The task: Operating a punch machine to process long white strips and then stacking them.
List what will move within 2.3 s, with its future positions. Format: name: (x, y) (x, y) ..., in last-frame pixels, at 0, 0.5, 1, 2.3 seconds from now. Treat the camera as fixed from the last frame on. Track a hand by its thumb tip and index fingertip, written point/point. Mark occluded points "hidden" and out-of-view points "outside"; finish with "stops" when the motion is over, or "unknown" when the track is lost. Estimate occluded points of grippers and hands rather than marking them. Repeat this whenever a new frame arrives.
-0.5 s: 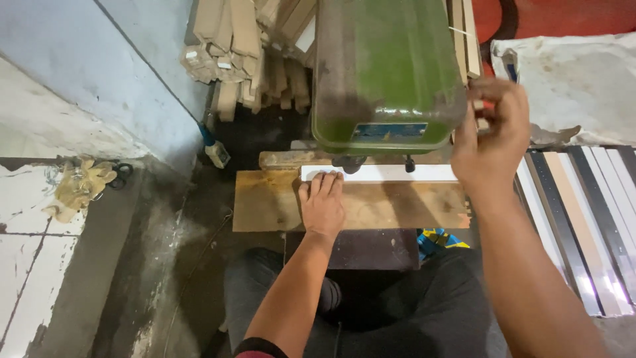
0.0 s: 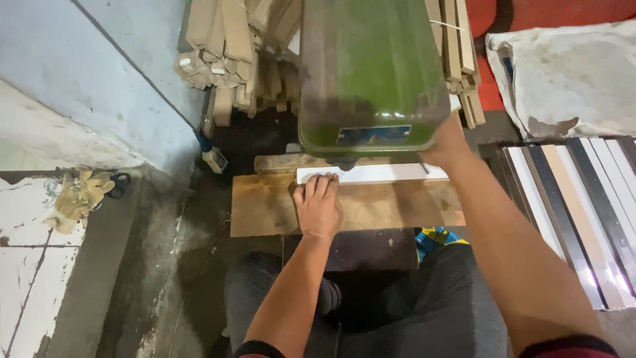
long white strip with label: (378, 173) (382, 173) (389, 173) (424, 170)
left hand: (330, 189)/(336, 177) (328, 191)/(337, 178) (301, 179)/(299, 180) (335, 176)/(334, 179)
right hand: (436, 99)/(416, 95) (466, 166)/(456, 154) (483, 172)/(478, 174) (456, 166)/(444, 172)

